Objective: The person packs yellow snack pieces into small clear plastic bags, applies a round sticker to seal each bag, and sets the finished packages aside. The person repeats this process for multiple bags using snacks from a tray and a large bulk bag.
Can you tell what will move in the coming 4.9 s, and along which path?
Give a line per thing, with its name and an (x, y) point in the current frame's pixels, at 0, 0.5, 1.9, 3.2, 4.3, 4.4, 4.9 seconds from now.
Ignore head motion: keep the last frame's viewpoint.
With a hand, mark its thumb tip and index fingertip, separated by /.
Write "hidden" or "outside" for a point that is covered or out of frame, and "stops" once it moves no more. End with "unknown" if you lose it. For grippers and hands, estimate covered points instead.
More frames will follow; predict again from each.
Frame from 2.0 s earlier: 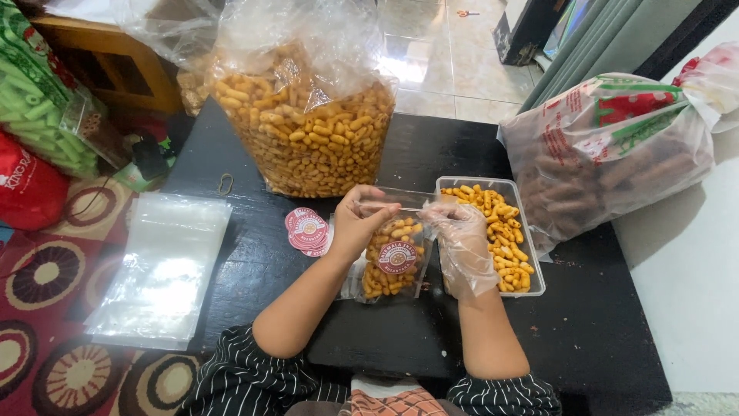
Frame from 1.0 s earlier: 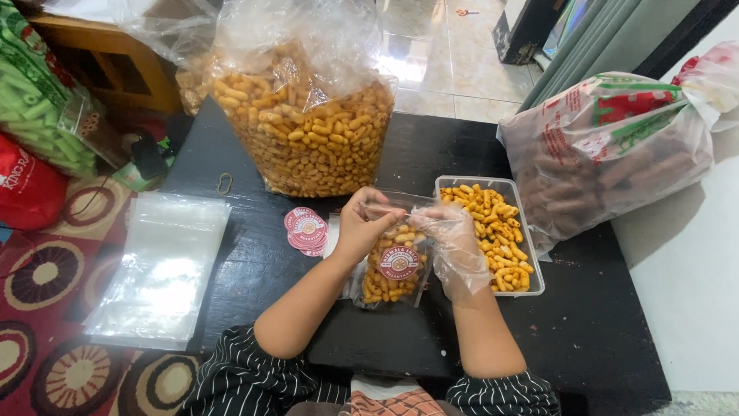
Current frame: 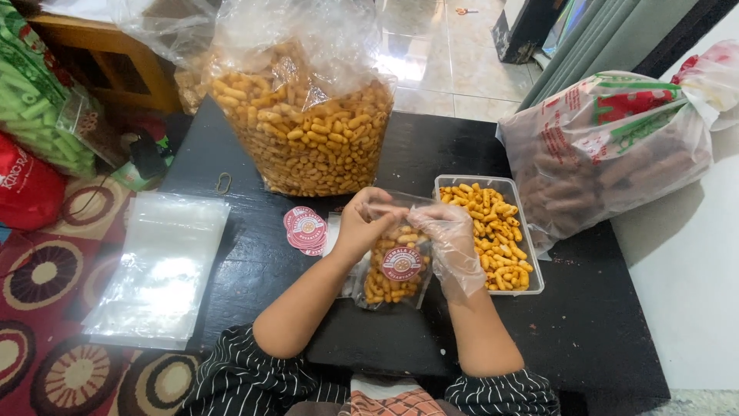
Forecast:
filled clear snack pouch with round sticker: (397, 257) (406, 251) (399, 259) (392, 263) (400, 252) (401, 252) (422, 227)
left hand: (405, 216)/(395, 202) (389, 202)/(389, 203) (399, 215)/(397, 211) (400, 222)/(398, 215) (381, 207)/(378, 207) (380, 205)/(378, 207) (389, 242)/(387, 211)
right hand: (403, 213)/(413, 208) (414, 215)/(424, 206) (406, 214)/(417, 206) (394, 224)/(404, 216) (431, 216)/(440, 213) (435, 215)/(447, 214) (462, 197)/(475, 207)

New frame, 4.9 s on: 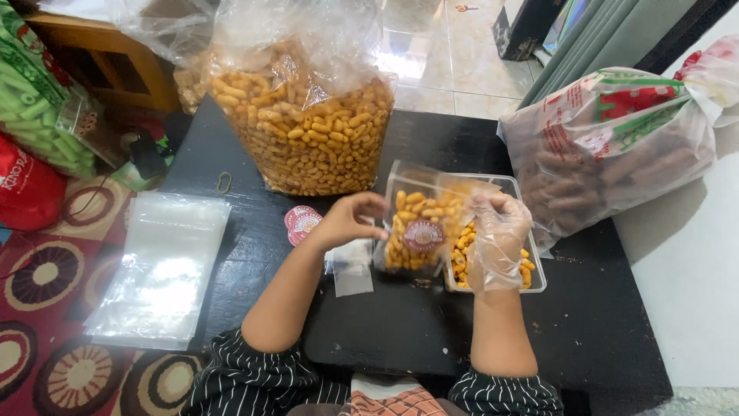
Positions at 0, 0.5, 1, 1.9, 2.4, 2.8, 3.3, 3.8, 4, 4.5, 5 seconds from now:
filled clear snack pouch with round sticker: (424, 224) (416, 219) (412, 214) (422, 206) (436, 193) (434, 195) (453, 162) (491, 117) (483, 128) stops
left hand: (390, 239)/(388, 208) (390, 220)/(385, 216) (381, 208)/(382, 209) (379, 207)/(377, 199) (377, 211)/(379, 212) (374, 210)/(378, 214) (369, 203)/(372, 197) stops
right hand: (464, 194)/(477, 204) (461, 195)/(465, 208) (446, 211)/(449, 205) (464, 195)/(464, 201) (482, 189)/(482, 191) (490, 188)/(493, 184) (528, 161)/(527, 159) (544, 111)/(537, 106) (533, 118)/(523, 113) (543, 116)/(537, 113) (525, 115)/(524, 112)

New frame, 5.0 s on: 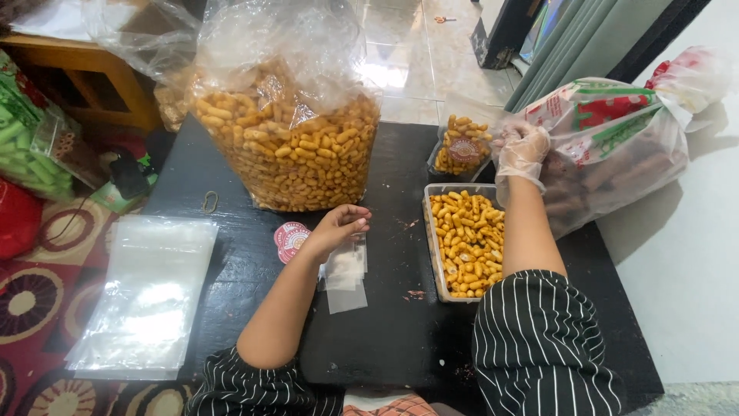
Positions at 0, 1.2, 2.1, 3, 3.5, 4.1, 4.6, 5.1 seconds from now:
filled clear snack pouch with round sticker: (465, 143) (657, 249) (645, 257) (642, 258) (625, 243) (607, 240) stops
left hand: (366, 221)/(368, 213) (353, 209)/(345, 192) (352, 209)/(345, 192) (354, 208)/(346, 192) (352, 209)/(345, 193) (352, 209)/(345, 193) (337, 217)/(336, 205) (217, 256)/(168, 228)
right hand: (509, 127)/(508, 124) (724, 273)/(700, 267) (718, 263)/(707, 259) (718, 246)/(716, 249) (694, 220)/(692, 225) (719, 244)/(721, 238) (543, 203)/(541, 200) (462, 212)/(464, 208)

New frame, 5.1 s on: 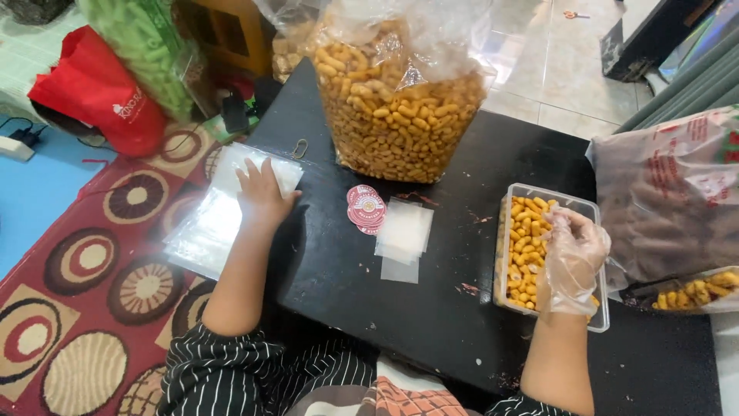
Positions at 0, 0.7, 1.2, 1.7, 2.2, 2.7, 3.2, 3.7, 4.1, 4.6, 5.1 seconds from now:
empty clear plastic pouch: (229, 214) (236, 215) (412, 211) (419, 225) (414, 228) (415, 222) (401, 220) (453, 201) stops
left hand: (297, 194)/(265, 158) (290, 199)/(277, 162) (439, 225)/(459, 212) (454, 231)/(452, 220) (446, 231)/(430, 208) (441, 229)/(440, 215) (448, 225)/(443, 219) (405, 188)/(380, 146) (398, 183)/(393, 159) (402, 186)/(396, 171) (393, 181)/(394, 171)
right hand: (550, 215)/(553, 211) (562, 217)/(563, 216) (497, 215)/(478, 215) (458, 233)/(462, 208) (435, 250)/(451, 217) (461, 231)/(467, 232) (441, 266)/(437, 240) (489, 227)/(488, 218) (481, 236)/(496, 210) (471, 235)/(481, 226) (466, 250)/(476, 242)

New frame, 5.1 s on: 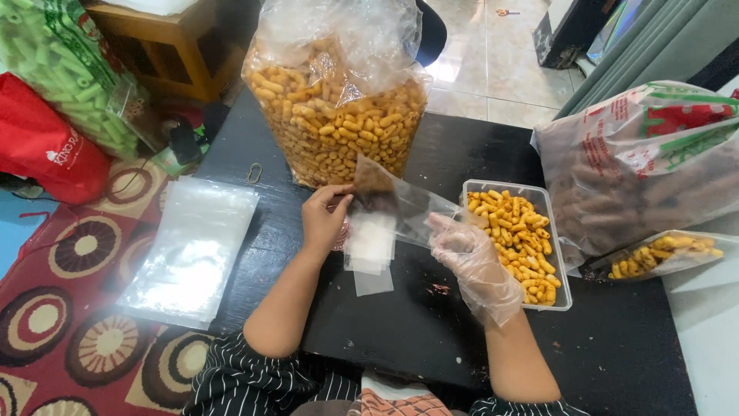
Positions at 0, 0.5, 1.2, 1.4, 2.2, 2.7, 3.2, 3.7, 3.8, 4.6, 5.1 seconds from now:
empty clear plastic pouch: (409, 208) (409, 208) (409, 205) (404, 211) (403, 221) (401, 223) (388, 218) (388, 216) (395, 216) (395, 239) (390, 233)
left hand: (349, 196)/(348, 186) (354, 201)/(352, 186) (348, 197)/(351, 199) (353, 200)/(353, 200) (340, 186)/(349, 206) (352, 220)/(341, 222) (349, 191)/(321, 171) (364, 208)/(323, 159) (393, 238)/(369, 193) (384, 277)/(416, 220) (393, 262)/(403, 211)
right hand: (426, 254)/(434, 245) (427, 249)/(434, 233) (445, 235)/(445, 233) (433, 255)/(432, 235) (432, 258)/(423, 224) (433, 265)/(424, 229) (423, 270)/(409, 261) (413, 263)/(407, 246) (418, 256)/(410, 242) (424, 254)/(423, 248) (420, 238)/(424, 238)

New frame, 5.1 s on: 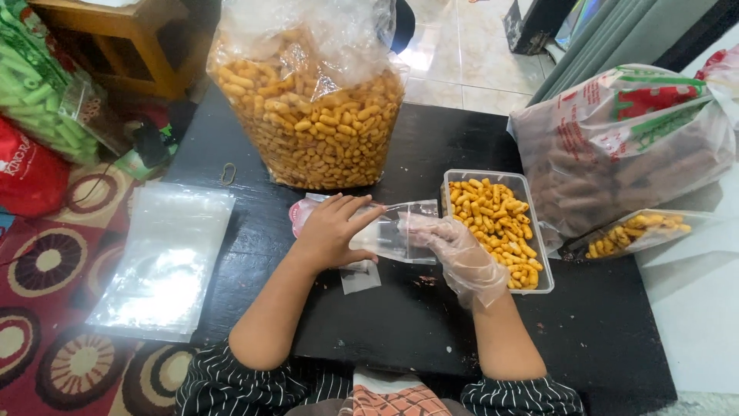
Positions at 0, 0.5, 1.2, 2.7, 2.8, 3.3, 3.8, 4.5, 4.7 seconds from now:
empty clear plastic pouch: (374, 230) (370, 219) (367, 210) (383, 204) (383, 204) (384, 203) (384, 204) (387, 209) (387, 209)
clear plastic tray of yellow snacks: (495, 231) (495, 231) (475, 211) stops
left hand: (379, 259)/(386, 207) (376, 251)/(377, 200) (374, 241)/(371, 192) (386, 233)/(391, 186) (387, 232)/(391, 187) (387, 232)/(390, 186) (387, 232)/(389, 186) (391, 239)/(394, 190) (390, 239)/(394, 192)
right hand: (404, 233)/(409, 233) (476, 207)/(473, 192) (449, 201)/(443, 182) (444, 195)/(451, 184) (434, 198)/(443, 187) (445, 217)/(450, 206) (444, 192)/(443, 184) (432, 199)/(427, 196) (436, 215)/(432, 211)

